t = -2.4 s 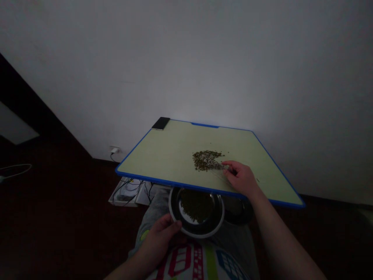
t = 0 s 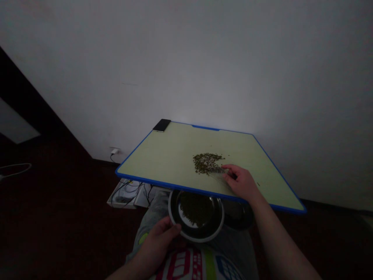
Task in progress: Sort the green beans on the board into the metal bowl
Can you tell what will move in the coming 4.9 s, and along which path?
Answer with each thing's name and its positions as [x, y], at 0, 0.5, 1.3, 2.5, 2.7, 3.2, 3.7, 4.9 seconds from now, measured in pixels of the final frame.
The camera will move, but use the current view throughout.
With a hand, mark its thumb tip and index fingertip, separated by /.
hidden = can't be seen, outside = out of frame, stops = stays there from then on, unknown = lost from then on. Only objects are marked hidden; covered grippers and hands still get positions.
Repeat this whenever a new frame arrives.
right hand: [225, 175]/[220, 169] [223, 174]/[219, 168] [222, 173]/[218, 167] [220, 174]/[215, 167] [221, 174]/[217, 167] [220, 173]/[216, 166] [219, 173]/[215, 165] [217, 174]/[212, 166]

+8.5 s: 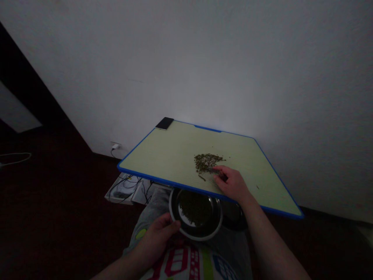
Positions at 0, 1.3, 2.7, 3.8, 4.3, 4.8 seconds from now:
clear plastic protractor: [213, 170] [213, 170] [213, 170] [200, 175] [198, 181] [198, 186]
right hand: [216, 176]/[212, 170] [216, 175]/[213, 169] [216, 174]/[212, 168] [206, 173]/[200, 165] [204, 180]/[197, 172] [203, 186]/[196, 178]

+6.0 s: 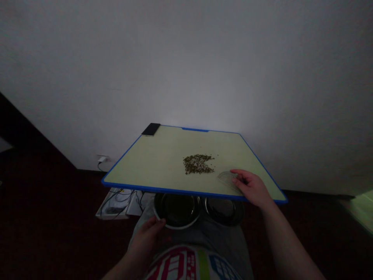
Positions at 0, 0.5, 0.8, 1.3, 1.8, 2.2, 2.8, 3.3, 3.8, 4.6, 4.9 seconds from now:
metal bowl of green beans: [177, 206] [167, 203] stops
metal bowl of white rice: [224, 208] [224, 208] [224, 208] [224, 208] [224, 209] [215, 218] [208, 218] [208, 218] [209, 217] [206, 217] [205, 217]
clear plastic protractor: [228, 177] [229, 179] [229, 178] [232, 174] [237, 173] [236, 169] [227, 163] [221, 164] [219, 165] [221, 169] [222, 170]
left hand: [167, 219]/[165, 219] [161, 213]/[158, 214] [155, 210]/[152, 218] [179, 221]/[175, 224] [215, 212]/[215, 212] [199, 219]/[203, 218] [196, 225]/[196, 219] [197, 223]/[199, 220] [198, 223]/[199, 219] [195, 223]/[197, 218] [195, 222]/[197, 217]
right hand: [233, 178]/[229, 172] [233, 179]/[230, 173] [234, 179]/[230, 173] [237, 176]/[234, 170] [241, 172]/[239, 167] [240, 170]/[237, 165] [232, 162]/[228, 157] [228, 163]/[222, 158] [225, 164]/[220, 159] [227, 168]/[221, 163] [228, 171]/[223, 165]

